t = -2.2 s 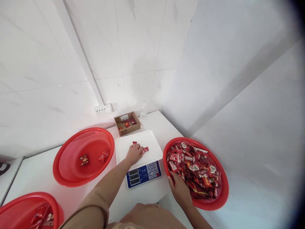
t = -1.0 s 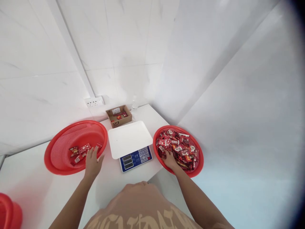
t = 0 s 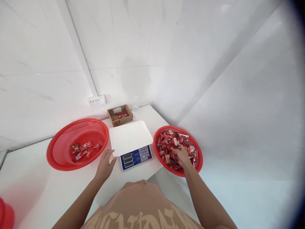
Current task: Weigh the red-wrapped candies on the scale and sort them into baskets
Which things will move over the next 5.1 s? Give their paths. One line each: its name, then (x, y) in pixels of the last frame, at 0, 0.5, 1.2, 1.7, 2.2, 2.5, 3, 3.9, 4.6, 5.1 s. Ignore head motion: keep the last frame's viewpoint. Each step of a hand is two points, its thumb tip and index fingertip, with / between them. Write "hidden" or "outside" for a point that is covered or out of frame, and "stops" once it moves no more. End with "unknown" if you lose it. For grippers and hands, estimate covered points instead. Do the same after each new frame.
handful of red candies: hidden (139, 145) (114, 147) (115, 159) (126, 166) (129, 167) (132, 166) (129, 167) (128, 167) (126, 167)
dark red candy with white logo: hidden (134, 142) (130, 137) (129, 130) stops
left hand: (116, 157)/(115, 151) (142, 147)/(135, 132) (113, 140)/(113, 141) (115, 150)/(115, 150) (129, 158)/(129, 155) (131, 163)/(132, 158) (133, 161)/(133, 162) (128, 160)/(131, 161) (126, 160)/(128, 161) (125, 160)/(127, 160)
right hand: (171, 147)/(175, 142) (139, 147)/(139, 140) (131, 133)/(133, 130) (135, 137)/(136, 130) (128, 162)/(127, 159) (131, 161)/(129, 159) (133, 168)/(130, 164) (178, 152)/(182, 146) unknown

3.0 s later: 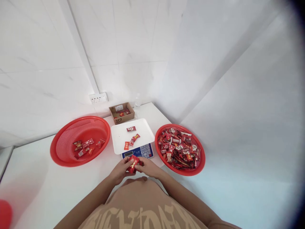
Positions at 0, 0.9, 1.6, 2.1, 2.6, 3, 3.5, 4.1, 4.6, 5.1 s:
handful of red candies: (133, 164) (130, 164) (129, 165) (127, 164) (127, 164) (126, 164) (124, 163) (124, 163) (123, 162) (127, 159)
few dark red candies: hidden hidden hidden hidden (185, 140) (159, 135) (137, 137) (137, 137) (159, 139) hidden
left hand: (134, 159)/(134, 160) (129, 157)/(132, 158) (127, 158)/(130, 159) (126, 157)/(128, 158) (126, 158)/(128, 158) (124, 157)/(127, 158) (123, 157)/(125, 157) (123, 157)/(124, 157) (121, 156)/(124, 156) (126, 154)/(128, 152)
right hand: (134, 166)/(131, 162) (180, 151)/(183, 145) unknown

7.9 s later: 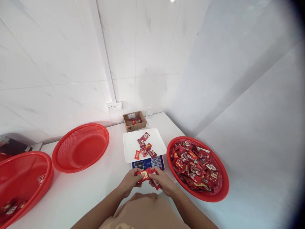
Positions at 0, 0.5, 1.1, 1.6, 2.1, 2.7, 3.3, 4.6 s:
red plastic basket: (81, 148) (81, 148) (84, 146) (92, 147) stops
handful of red candies: (147, 176) (152, 159) hidden hidden hidden hidden hidden hidden
small orange-red candy: (137, 155) (137, 155) (137, 155) (137, 155) (137, 155) (137, 155) hidden (112, 138)
left hand: (146, 173)/(144, 174) (138, 164)/(138, 167) (106, 156)/(103, 150) (128, 159)/(126, 150) (145, 152)/(145, 145) (148, 145)/(147, 139) (146, 158)/(147, 153) (116, 136)/(116, 136)
right hand: (148, 174)/(149, 173) (148, 155)/(149, 157) (171, 162)/(175, 154) (170, 169)/(171, 160) stops

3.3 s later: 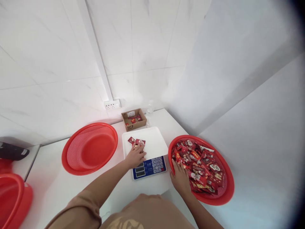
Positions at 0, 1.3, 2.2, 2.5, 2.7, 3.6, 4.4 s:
dark red candy with white logo: (142, 142) (141, 142) (147, 148) (137, 149) (131, 149) (105, 151) (105, 151)
small orange-red candy: hidden (110, 139) (96, 166) stops
left hand: (146, 159)/(147, 154) (113, 138)/(114, 138) (148, 151)/(148, 146) (143, 147)/(144, 147) (137, 143)/(139, 141) (112, 159)/(111, 157) (120, 164)/(115, 157)
right hand: (173, 171)/(172, 161) (173, 171)/(172, 161) (173, 171)/(172, 161) (173, 171)/(172, 161) (173, 171)/(172, 161) (170, 169)/(172, 160) (190, 165)/(188, 156)

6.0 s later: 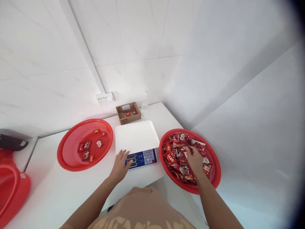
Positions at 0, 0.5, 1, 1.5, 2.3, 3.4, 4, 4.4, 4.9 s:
dark red candy packet: hidden hidden (132, 147) (124, 144) (121, 144) stops
red candy with white label: hidden (175, 145) (144, 152) (132, 137) stops
few red and orange candies: hidden hidden hidden hidden hidden (179, 150) (137, 145) (138, 140) (137, 144)
left hand: (131, 160)/(130, 152) (138, 152)/(138, 147) (134, 144)/(135, 146) (128, 148)/(127, 141) (126, 155)/(126, 152) (127, 159)/(127, 157) (125, 161)/(126, 159) (124, 163)/(125, 160) (129, 163)/(131, 158)
right hand: (187, 147)/(187, 146) (175, 137)/(174, 137) (142, 142)/(141, 143) (140, 148)/(141, 137) (177, 155)/(177, 148) (176, 151)/(176, 148) (137, 142)/(139, 141) (138, 131)/(139, 133) unknown

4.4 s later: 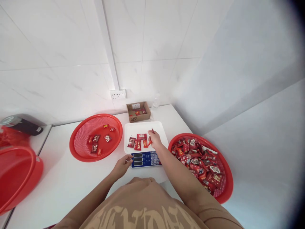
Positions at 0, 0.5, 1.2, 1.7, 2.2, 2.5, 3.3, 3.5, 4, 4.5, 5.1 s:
dark red candy packet: (132, 142) (132, 142) (132, 142) (132, 142) (132, 142) (132, 142) (132, 142) (132, 142) (135, 136) stops
few red and orange candies: (150, 139) (148, 142) (148, 142) (148, 142) (148, 142) (148, 142) (149, 142) (146, 142) (144, 141) stops
left hand: (133, 160)/(133, 158) (137, 161)/(139, 156) (141, 163)/(143, 155) (134, 160)/(135, 155) (135, 161)/(135, 156) (133, 161)/(134, 155) (133, 159)/(133, 150) (134, 154)/(132, 145) (137, 150)/(137, 142) (134, 146)/(134, 140) (133, 137)/(134, 133)

